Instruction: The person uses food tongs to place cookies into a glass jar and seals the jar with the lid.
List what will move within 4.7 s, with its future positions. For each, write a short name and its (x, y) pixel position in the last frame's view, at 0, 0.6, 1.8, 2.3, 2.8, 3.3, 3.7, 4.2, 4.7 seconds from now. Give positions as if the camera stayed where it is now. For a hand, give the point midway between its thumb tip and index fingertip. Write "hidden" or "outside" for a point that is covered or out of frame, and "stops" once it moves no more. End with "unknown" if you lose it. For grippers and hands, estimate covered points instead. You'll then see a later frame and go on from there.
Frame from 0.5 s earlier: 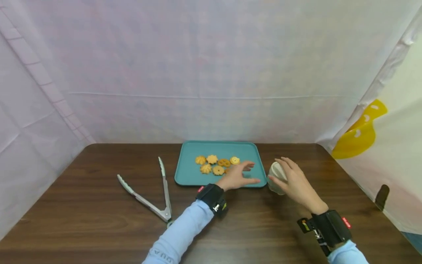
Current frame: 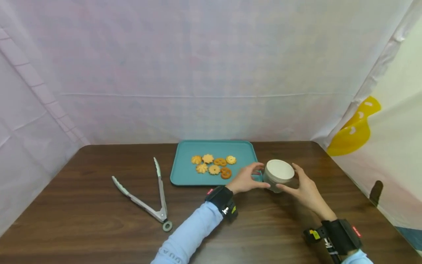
clear glass jar: (276, 181) (276, 180) (260, 187) (239, 194) (222, 198) (218, 199) stops
white round jar lid: (280, 170) (280, 170) (262, 179) (240, 188) (223, 191) (218, 191) stops
left hand: (264, 174) (268, 174) (256, 184) (237, 192) (220, 195) stops
right hand: (284, 173) (277, 173) (260, 184) (238, 192) (222, 195) (217, 196) (214, 189) stops

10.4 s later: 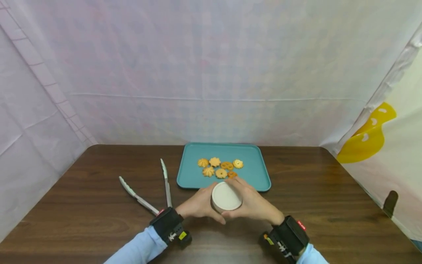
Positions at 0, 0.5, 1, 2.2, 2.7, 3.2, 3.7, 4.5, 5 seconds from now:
white round jar lid: (227, 196) (226, 195) (225, 195) (225, 195) (226, 196) (225, 196) (226, 195) (238, 186) (269, 200)
right hand: (220, 197) (220, 193) (220, 194) (220, 193) (219, 196) (218, 192) (219, 195) (233, 183) (261, 198)

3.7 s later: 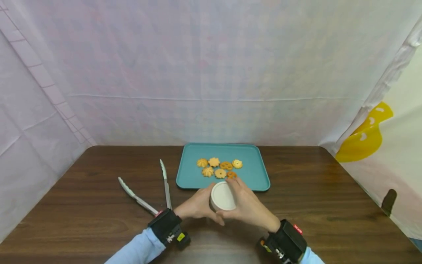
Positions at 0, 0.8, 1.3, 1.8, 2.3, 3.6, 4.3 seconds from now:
white round jar lid: (225, 196) (237, 186) (268, 200) (276, 209) stops
left hand: (223, 203) (222, 204) (222, 206) (222, 206) (224, 205) (189, 187) (167, 197)
right hand: (218, 195) (232, 183) (260, 197) (269, 207) (265, 200) (228, 202) (228, 204)

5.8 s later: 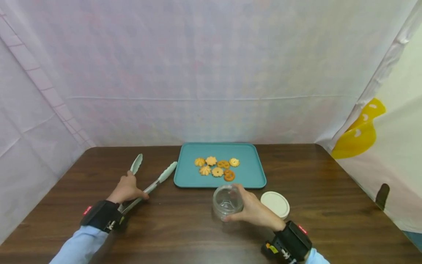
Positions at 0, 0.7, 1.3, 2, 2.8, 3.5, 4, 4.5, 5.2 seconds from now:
metal tongs with pale green tips: (138, 188) (136, 164) (170, 170) (169, 164) (171, 168) (167, 171) (175, 174) (186, 186) (190, 189)
golden shell-shaped cookie: (199, 162) (199, 162) (199, 162) (199, 162) (200, 161) (196, 162) (210, 167) (225, 190) (228, 195)
left hand: (139, 185) (140, 156) (173, 169) (171, 165) (173, 168) (168, 172) (176, 175) (186, 187) (189, 191)

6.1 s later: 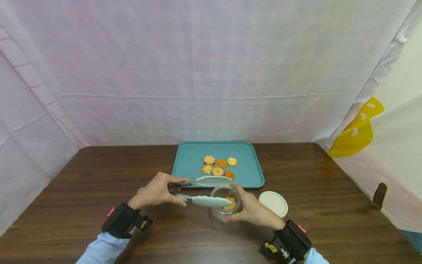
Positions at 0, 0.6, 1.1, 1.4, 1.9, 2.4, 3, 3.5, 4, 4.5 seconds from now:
metal tongs with pale green tips: (186, 191) (176, 175) (171, 178) (173, 177) (173, 177) (173, 177) (171, 175) (168, 174) (173, 174) (178, 178)
golden ridged swirl cookie: (206, 169) (206, 169) (206, 169) (206, 169) (206, 169) (207, 168) (208, 170) (204, 173) (214, 174) (222, 181)
left hand: (187, 191) (177, 175) (173, 178) (174, 177) (174, 177) (175, 177) (173, 176) (169, 175) (173, 175) (178, 179)

